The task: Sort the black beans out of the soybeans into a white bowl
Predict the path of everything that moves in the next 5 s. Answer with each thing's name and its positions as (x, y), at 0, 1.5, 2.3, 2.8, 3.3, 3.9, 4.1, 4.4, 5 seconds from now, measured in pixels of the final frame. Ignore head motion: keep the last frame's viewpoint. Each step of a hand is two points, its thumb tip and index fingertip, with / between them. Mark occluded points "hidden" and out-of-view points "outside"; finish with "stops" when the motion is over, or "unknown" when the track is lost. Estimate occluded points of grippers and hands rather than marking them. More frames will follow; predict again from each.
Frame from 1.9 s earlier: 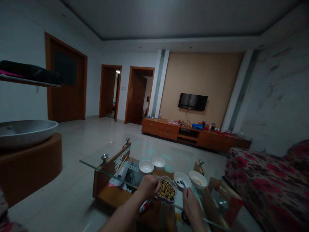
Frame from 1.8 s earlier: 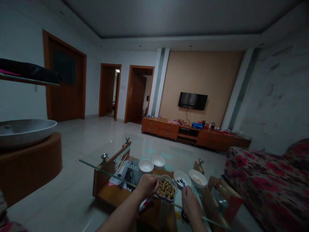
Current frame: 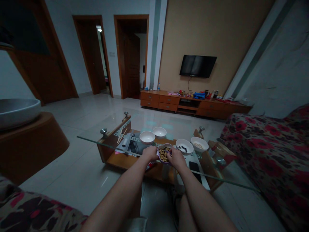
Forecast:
small purple spoon: (168, 151) (169, 151) (169, 151) (178, 148) (185, 149) (174, 153) stops
right hand: (169, 153)/(169, 152) (169, 154)/(169, 153) (169, 154)/(169, 154) (178, 149)/(178, 149) (186, 151)/(186, 151) (175, 155)/(175, 155) stops

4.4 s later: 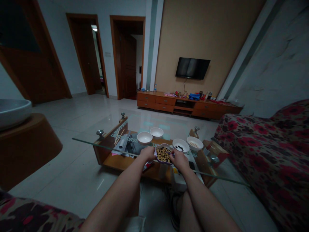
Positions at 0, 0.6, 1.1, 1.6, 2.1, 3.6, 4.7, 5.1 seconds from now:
small purple spoon: (170, 152) (170, 151) (169, 151) (165, 150) (166, 150) (181, 148) (173, 150) (172, 151)
right hand: (171, 155)/(171, 154) (170, 154)/(170, 153) (170, 154)/(169, 153) (167, 151)/(166, 151) (167, 151)/(167, 152) (181, 149)/(182, 149) (173, 154)/(173, 154) (173, 154)/(172, 154)

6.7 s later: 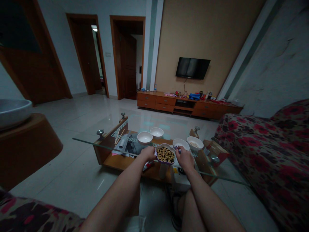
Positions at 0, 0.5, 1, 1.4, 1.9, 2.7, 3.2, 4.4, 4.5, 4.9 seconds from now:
small purple spoon: (179, 149) (172, 153) (172, 154) (171, 154) (173, 150) (180, 149) (173, 151) (176, 156) (174, 156) (170, 152)
right hand: (178, 150)/(178, 149) (172, 155)/(171, 155) (171, 156)/(169, 155) (170, 156)/(169, 155) (174, 152)/(173, 151) (181, 149)/(182, 149) (173, 152)/(173, 152) (176, 157)/(177, 158) (174, 158)/(174, 159) (171, 153)/(171, 154)

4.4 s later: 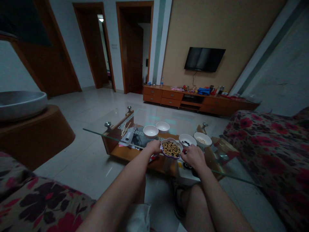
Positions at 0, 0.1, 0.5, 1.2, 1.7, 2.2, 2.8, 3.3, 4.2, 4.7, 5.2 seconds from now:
small purple spoon: (182, 151) (180, 151) (176, 147) (174, 145) (175, 151) (174, 147) (172, 149) stops
right hand: (183, 152)/(183, 153) (180, 153)/(180, 154) (177, 148)/(177, 149) (174, 148)/(173, 149) (174, 152)/(173, 154) (176, 148)/(174, 147) (172, 150)/(172, 150) stops

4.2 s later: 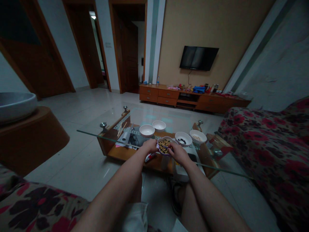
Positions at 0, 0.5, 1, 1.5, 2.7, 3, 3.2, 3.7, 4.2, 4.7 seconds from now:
small purple spoon: (169, 147) (169, 147) (169, 147) (169, 147) (185, 141) (186, 140) (186, 140) (170, 147) stops
right hand: (169, 149)/(168, 149) (169, 149)/(168, 150) (169, 149)/(168, 150) (169, 149)/(168, 150) (186, 142)/(186, 142) (187, 142)/(188, 141) (186, 142)/(187, 141) (170, 149)/(169, 149) (169, 151)/(167, 151) (168, 151)/(167, 151)

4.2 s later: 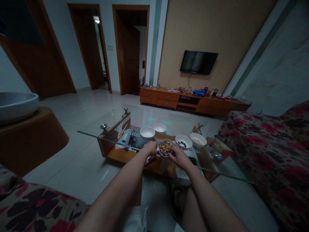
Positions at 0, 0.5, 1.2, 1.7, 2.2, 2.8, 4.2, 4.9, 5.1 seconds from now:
small purple spoon: (170, 151) (170, 150) (170, 150) (172, 146) (186, 142) (186, 143) (174, 147) (179, 152) (178, 152)
right hand: (169, 154)/(167, 153) (169, 154)/(167, 153) (168, 153)/(166, 153) (172, 147)/(171, 147) (188, 144)/(188, 144) (186, 144)/(187, 144) (174, 148)/(173, 148) (178, 153)/(177, 154) (178, 154)/(177, 154)

